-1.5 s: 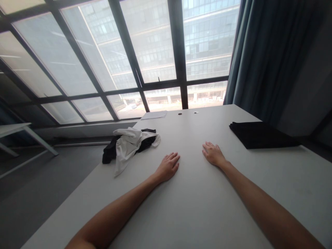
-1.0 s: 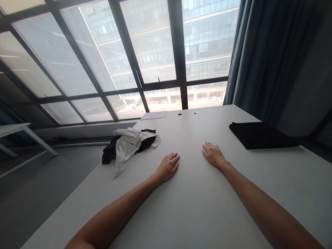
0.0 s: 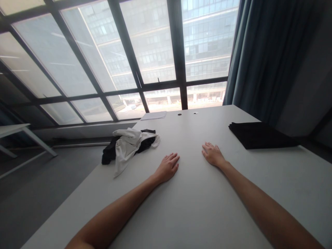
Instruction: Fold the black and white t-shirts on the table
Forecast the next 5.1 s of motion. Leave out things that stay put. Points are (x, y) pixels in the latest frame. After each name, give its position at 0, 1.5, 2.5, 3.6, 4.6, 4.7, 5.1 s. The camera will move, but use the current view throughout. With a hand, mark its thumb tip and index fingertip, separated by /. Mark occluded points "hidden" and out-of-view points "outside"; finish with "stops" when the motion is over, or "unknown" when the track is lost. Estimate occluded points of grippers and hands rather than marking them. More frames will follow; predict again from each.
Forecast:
white t-shirt: (128, 145) (128, 142) (137, 147) (155, 159) (177, 159) stops
left hand: (177, 165)/(180, 157) (139, 143)/(133, 135) (157, 145)/(159, 142) (156, 149)/(156, 150) (174, 158)/(179, 152) stops

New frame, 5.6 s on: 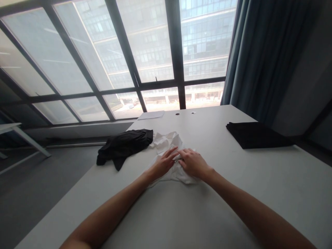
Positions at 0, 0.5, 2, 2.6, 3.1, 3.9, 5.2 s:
white t-shirt: (174, 159) (181, 158) (190, 159) (191, 156) (192, 155) (192, 155) (199, 159)
left hand: (173, 160)/(180, 154) (171, 157)/(173, 145) (178, 164)/(179, 155) (177, 165)/(179, 152) (169, 155)/(172, 149) (172, 155)/(173, 150) (178, 140)/(177, 139)
right hand: (181, 160)/(178, 154) (209, 144)/(207, 145) (209, 147)/(207, 145) (211, 147)/(210, 147) (216, 147)/(216, 148) (212, 148)/(214, 148) (208, 150)/(209, 145)

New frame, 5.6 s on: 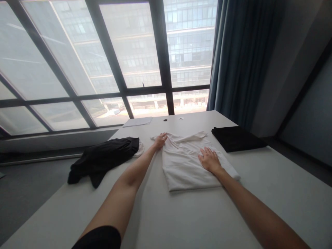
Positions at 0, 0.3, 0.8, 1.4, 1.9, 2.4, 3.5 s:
white t-shirt: (190, 160) (190, 160) (190, 161) (187, 138) (188, 160) (194, 187) (187, 191)
left hand: (167, 136)/(168, 134) (168, 145)/(167, 145) (167, 159)/(166, 155) (161, 128)/(160, 129) (170, 201)/(166, 198) (166, 163)/(168, 164) (146, 178)/(145, 165)
right hand: (200, 155)/(201, 149) (204, 153)/(203, 150) (207, 157)/(207, 153) (205, 127)/(206, 128) (240, 167)/(239, 171) (234, 181)/(230, 179) (208, 175)/(208, 164)

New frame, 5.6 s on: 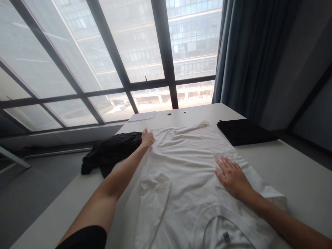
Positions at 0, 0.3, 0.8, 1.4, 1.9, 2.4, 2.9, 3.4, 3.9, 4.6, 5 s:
white t-shirt: (189, 180) (190, 181) (190, 175) (190, 172) (190, 170) (189, 168) (188, 170) (188, 178) (191, 177) (192, 179) (192, 175)
left hand: (156, 135)/(154, 131) (165, 142)/(161, 138) (168, 135)/(168, 132) (169, 135)/(168, 131) (173, 129)/(172, 125) (174, 135)/(173, 132) (175, 156)/(175, 148) (145, 172)/(148, 170) (111, 182)/(117, 171) (166, 200)/(174, 183) (188, 185)/(195, 173)
right hand: (217, 171)/(216, 160) (218, 172)/(216, 161) (207, 144)/(206, 139) (208, 140)/(211, 135) (207, 135)/(211, 131) (199, 138)/(199, 134) (201, 154)/(202, 151) (230, 163)/(226, 160) unknown

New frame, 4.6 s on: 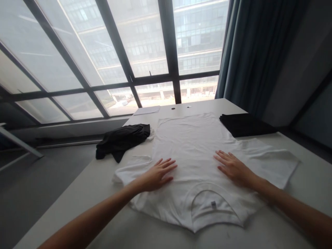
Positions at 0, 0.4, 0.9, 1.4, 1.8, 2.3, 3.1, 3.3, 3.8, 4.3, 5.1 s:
white t-shirt: (195, 163) (195, 161) (195, 160) (195, 162) (192, 160) (189, 159) (194, 156) (193, 157) (192, 156) (189, 156) (186, 155)
left hand: (173, 179)/(180, 166) (192, 168)/(198, 159) (198, 209)/(211, 190) (178, 138)/(177, 132) (178, 128)/(177, 124) (171, 121)/(169, 120) (182, 150)/(185, 143) (176, 164)/(179, 154) (175, 174)/(181, 161) (176, 177)/(183, 165) (176, 178)/(183, 164)
right hand: (219, 166)/(213, 156) (228, 150)/(224, 142) (221, 183)/(212, 169) (217, 152)/(214, 144) (217, 154)/(214, 145) (217, 154)/(214, 145) (216, 153)/(213, 145) (216, 153)/(213, 145) (214, 151)/(211, 145) (208, 156)/(205, 148) (211, 117)/(208, 114)

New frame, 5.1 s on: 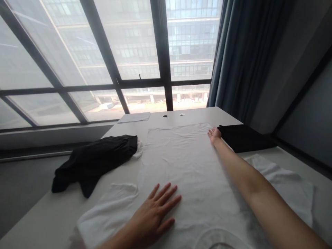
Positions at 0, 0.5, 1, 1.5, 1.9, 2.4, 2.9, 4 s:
white t-shirt: (184, 178) (188, 181) (190, 185) (191, 184) (190, 184) (193, 185) (189, 182) (193, 185)
left hand: (173, 221)/(182, 198) (173, 218)/(182, 197) (182, 206)/(189, 184) (171, 180)/(168, 165) (185, 215)/(185, 189) (190, 233)/(198, 209) (189, 229)/(198, 207) (190, 234)/(198, 208)
right hand: (209, 129)/(205, 125) (226, 145)/(224, 142) (219, 158)/(216, 157) (222, 157)/(218, 156) stops

